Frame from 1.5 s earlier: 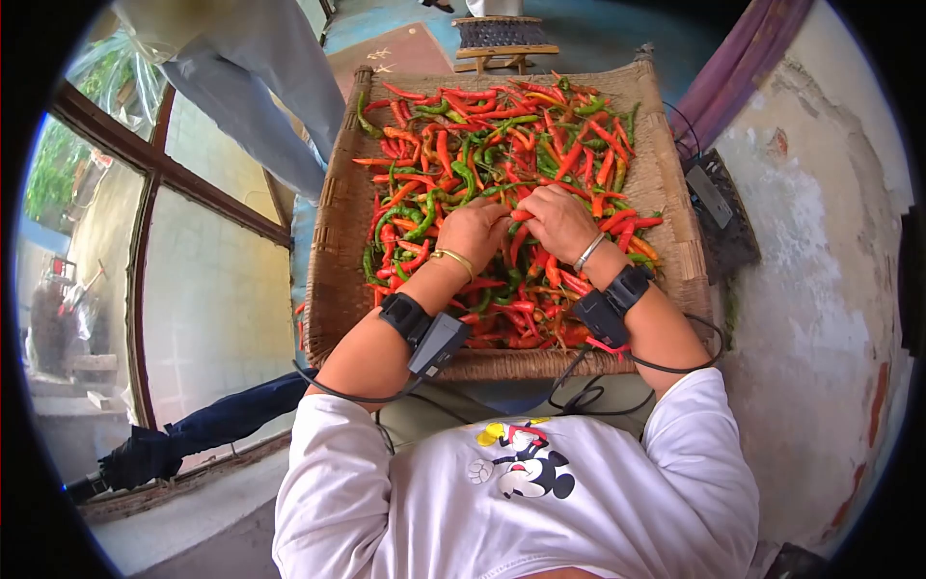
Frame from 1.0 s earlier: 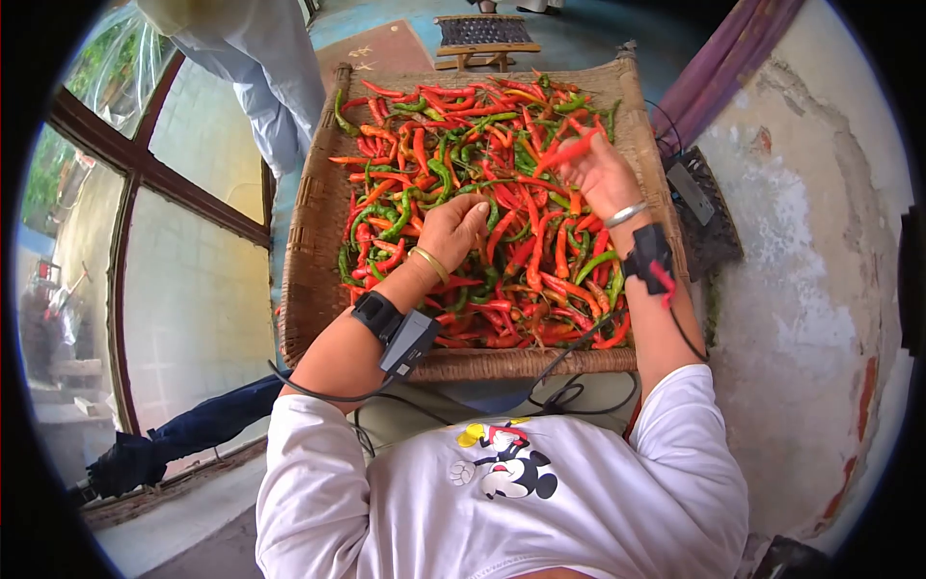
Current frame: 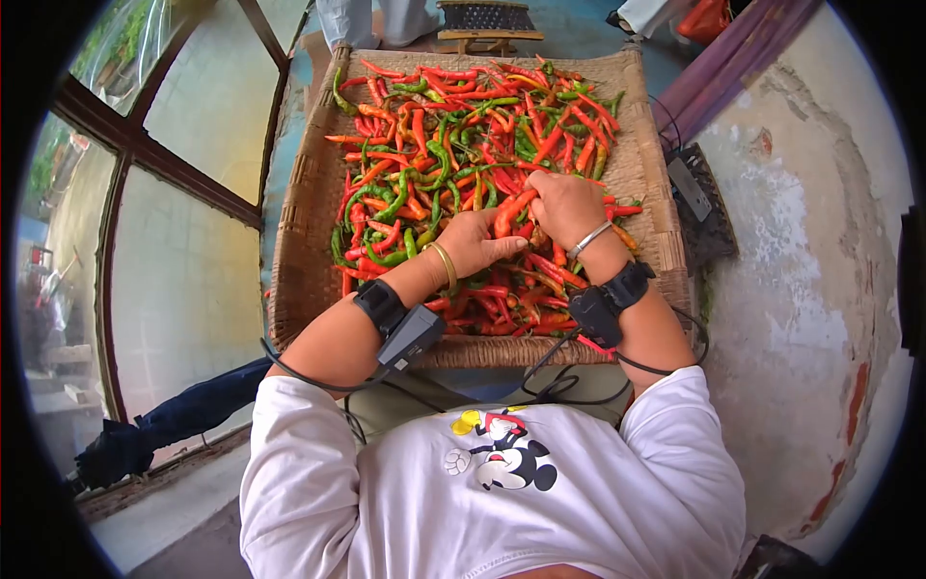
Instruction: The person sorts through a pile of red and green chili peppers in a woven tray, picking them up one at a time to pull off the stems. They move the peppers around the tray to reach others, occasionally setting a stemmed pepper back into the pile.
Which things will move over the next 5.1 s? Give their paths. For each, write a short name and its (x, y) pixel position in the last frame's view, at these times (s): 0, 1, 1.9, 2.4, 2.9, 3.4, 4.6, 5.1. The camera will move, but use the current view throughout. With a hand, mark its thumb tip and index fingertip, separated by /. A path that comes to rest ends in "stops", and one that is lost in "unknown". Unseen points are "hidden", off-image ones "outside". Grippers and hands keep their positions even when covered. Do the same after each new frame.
orange-red chili pepper: (512, 211) hidden (601, 157) stops
long red chili pepper: hidden hidden (507, 195) (448, 128) hidden hidden hidden hidden
slender red chili pepper: hidden hidden hidden (493, 216) (494, 221) (512, 204) hidden hidden
deep red chili pepper: hidden hidden hidden hidden hidden hidden (513, 224) (528, 213)
left hand: (519, 235)/(509, 227) (505, 223)/(505, 215) (500, 212)/(497, 188) (439, 127)/(454, 129) (485, 202)/(486, 189) (500, 224)/(498, 210) (500, 226)/(496, 208) (486, 184)/(505, 189)
right hand: (540, 196)/(534, 189) (559, 170)/(559, 176) (528, 198)/(518, 194) (563, 149)/(546, 153) (501, 249)/(519, 236) (538, 190)/(538, 206) (522, 221)/(518, 210) (533, 193)/(516, 199)

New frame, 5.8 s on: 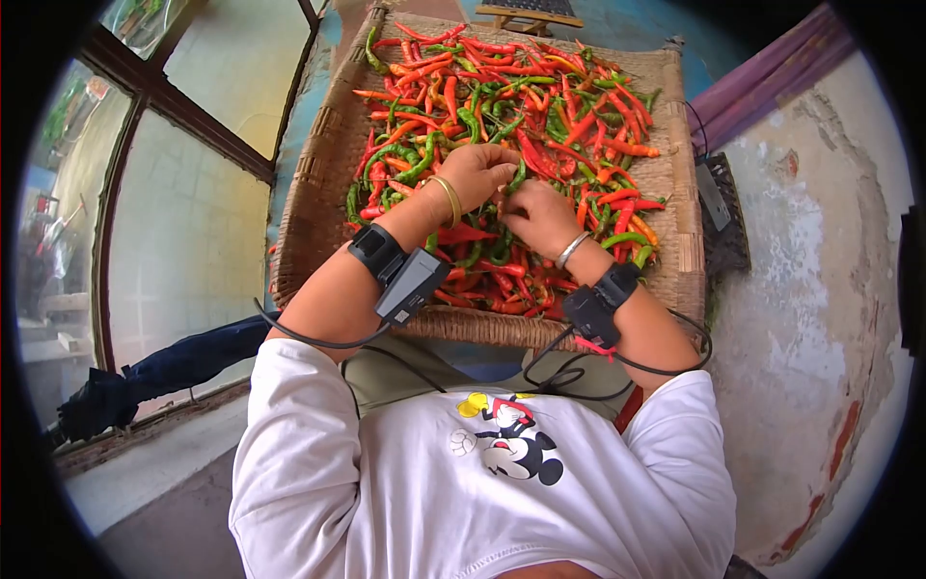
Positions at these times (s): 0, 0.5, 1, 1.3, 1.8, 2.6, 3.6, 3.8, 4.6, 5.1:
small green chili pepper: (517, 177) (522, 201) hidden hidden hidden hidden hidden hidden hidden hidden
brownish-orange chili pepper: hidden hidden hidden hidden (525, 214) (504, 101) (495, 74) stops
left hand: (517, 169)/(519, 166) (529, 214)/(523, 206) (478, 108)/(484, 125) (509, 169)/(505, 167) (519, 189)/(504, 199) (460, 98)/(469, 115) (503, 180)/(498, 178) (509, 175)/(520, 159) (469, 198)/(442, 184) (485, 202)/(468, 189)
right hand: (505, 223)/(509, 211) (537, 175)/(530, 195) (512, 205)/(504, 200) (509, 215)/(496, 208) (526, 191)/(523, 174) (546, 170)/(547, 137) (551, 157)/(536, 170) (563, 152)/(544, 168) (526, 185)/(519, 187) (516, 189)/(513, 192)

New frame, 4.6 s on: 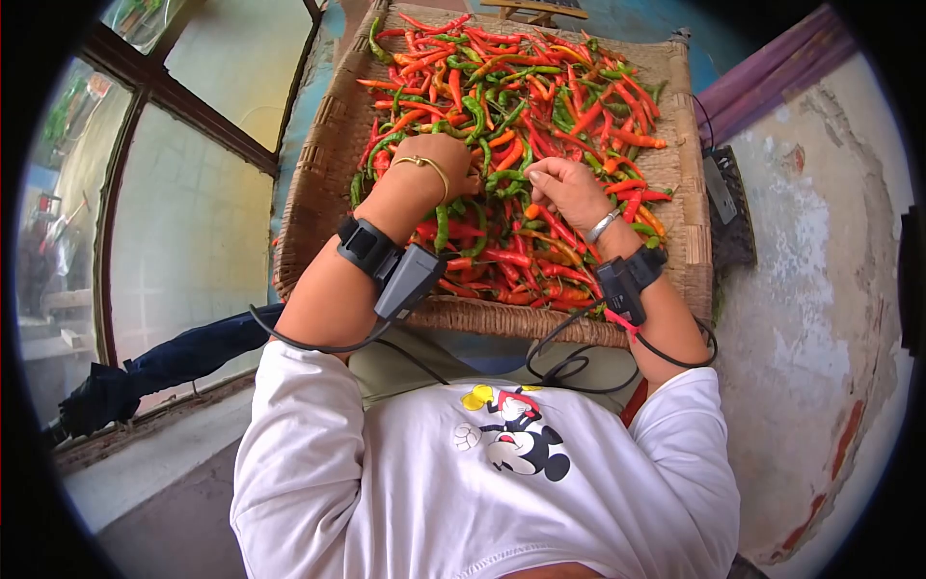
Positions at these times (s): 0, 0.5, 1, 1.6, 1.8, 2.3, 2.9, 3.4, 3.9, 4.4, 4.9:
plump light green chili pepper: hidden (510, 185) (547, 170) hidden hidden hidden hidden hidden hidden hidden hidden
curved green chili pepper: hidden hidden hidden hidden (509, 212) (544, 145) (476, 17) (448, 38) stops
long green chili pepper: hidden hidden hidden hidden hidden hidden hidden hidden (549, 151) (562, 154) (487, 76)
left hand: (475, 187)/(447, 172) (491, 190)/(474, 178) (525, 200)/(515, 182) (473, 221)/(479, 210) (488, 197)/(496, 184) (519, 192)/(510, 182) (458, 69)/(467, 72) (473, 183)/(453, 171) (538, 173)/(527, 174) (536, 197)/(527, 190) (459, 75)/(465, 93)
right hand: (533, 173)/(525, 176) (523, 178)/(519, 181) (584, 138)/(563, 150) (505, 216)/(503, 215) (506, 206)/(512, 212) (540, 157)/(536, 173) (529, 169)/(516, 187) (512, 192)/(508, 203) (515, 185)/(514, 187) (552, 151)/(548, 168) (539, 160)/(527, 168)

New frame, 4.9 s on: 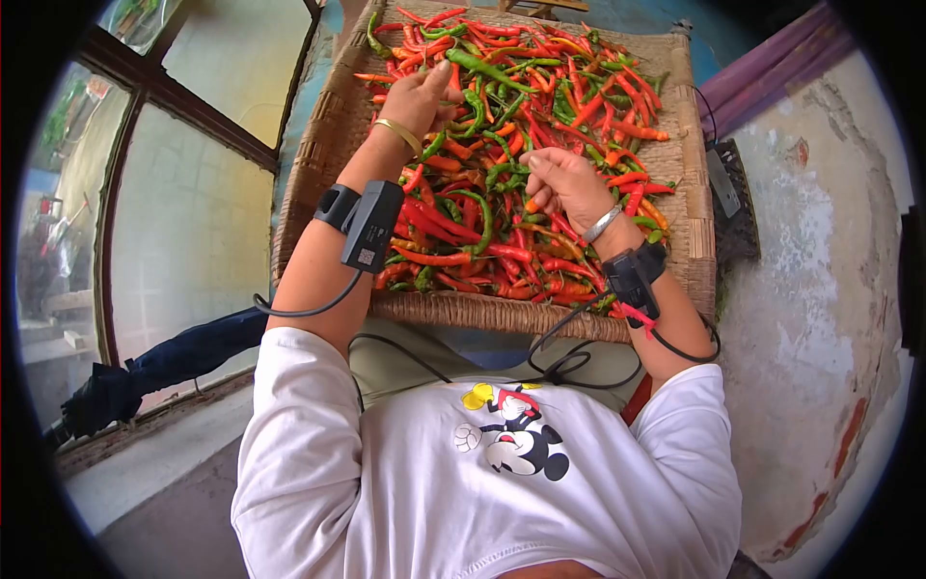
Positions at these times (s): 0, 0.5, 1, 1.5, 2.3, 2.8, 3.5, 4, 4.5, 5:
hooked green chili pepper: (485, 214) (501, 216) (544, 123) (532, 117) hidden hidden hidden hidden hidden hidden
left hand: (456, 67)/(463, 85) (481, 199)/(492, 194) (525, 161)/(524, 145) (529, 129)/(530, 144) (453, 142)/(457, 120) (520, 126)/(503, 119) (559, 191)/(558, 192) (514, 121)/(513, 115) (570, 230)/(607, 220) (602, 259)/(605, 231)
right hand: (538, 153)/(526, 161) (517, 179)/(517, 188) (545, 152)/(544, 167) (575, 130)/(555, 147) (537, 222)/(532, 194) (601, 124)/(595, 109) (599, 128)/(590, 123) (556, 171)/(561, 163) (541, 124)/(548, 123) (558, 110)/(565, 116)

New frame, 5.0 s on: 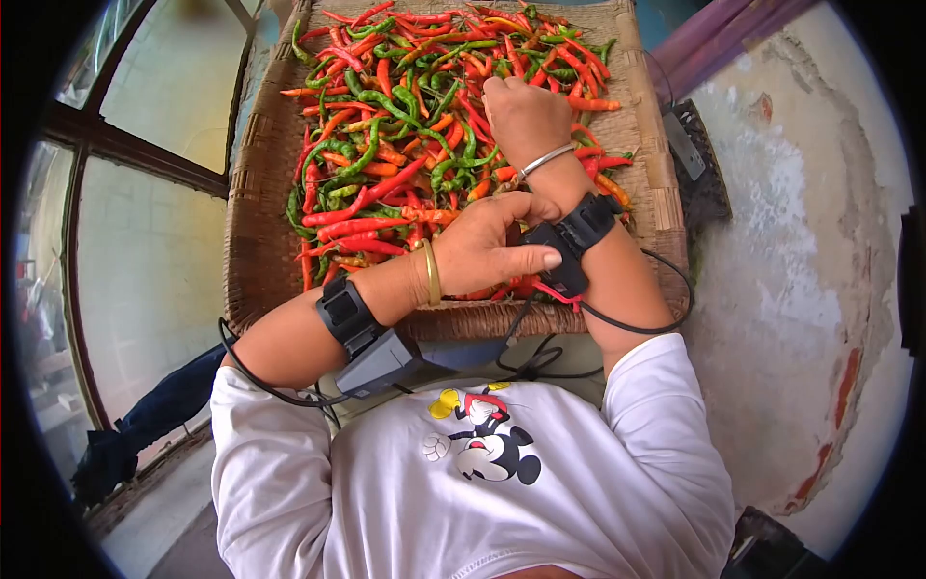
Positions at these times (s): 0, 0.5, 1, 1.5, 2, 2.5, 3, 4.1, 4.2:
left hand: (554, 256)/(556, 221) (558, 300)/(573, 241) (554, 273)/(550, 185) (545, 254)/(543, 205) (544, 276)/(549, 263) (504, 291)/(528, 280) (520, 252)/(542, 252) (571, 278)/(571, 258) (575, 260)/(571, 249)
right hand: (492, 95)/(501, 100) (473, 82)/(477, 75) (504, 34)/(492, 36) outside/(481, 3) (460, 32)/(448, 35) (390, 104)/(395, 96) (327, 313)/(327, 297) (438, 290)/(440, 282) (434, 297)/(434, 290)

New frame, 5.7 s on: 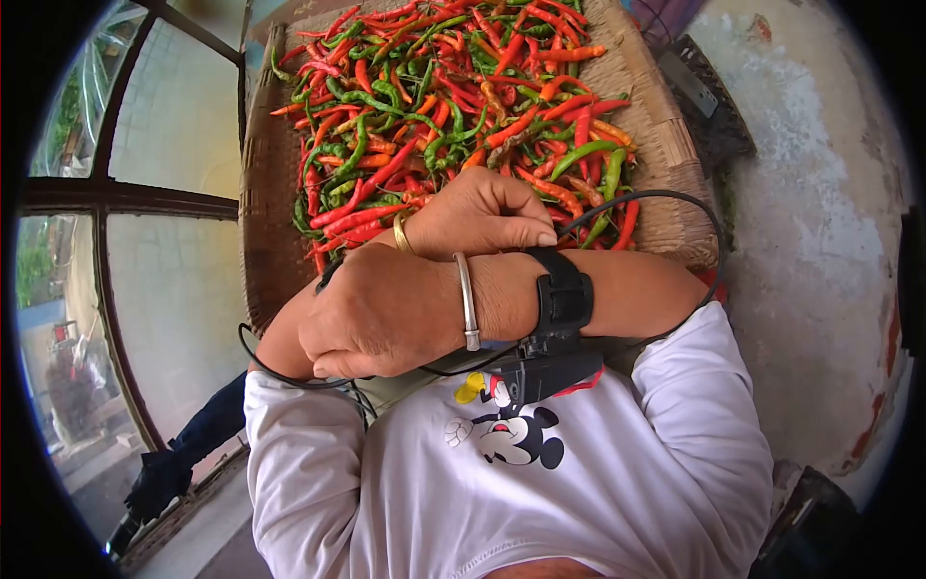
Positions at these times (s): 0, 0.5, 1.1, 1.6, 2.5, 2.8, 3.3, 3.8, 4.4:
bright red chili pepper: hidden hidden hidden hidden hidden (398, 108) (326, 71) hidden hidden
left hand: (545, 240)/(545, 235) (522, 268)/(549, 264) (460, 181)/(464, 168) (405, 137)/(405, 124) (407, 160)/(396, 156) (383, 89)/(385, 101) (326, 70)/(340, 79) (385, 153)/(354, 147) (394, 99)/(396, 116)
right hand: (329, 362)/(345, 345) (331, 361)/(351, 340) (436, 78)/(424, 91) (436, 124)/(444, 129) (442, 164)/(449, 154) (409, 158)/(411, 146) (425, 99)/(426, 82) (426, 143)/(421, 143) (405, 142)/(409, 140)

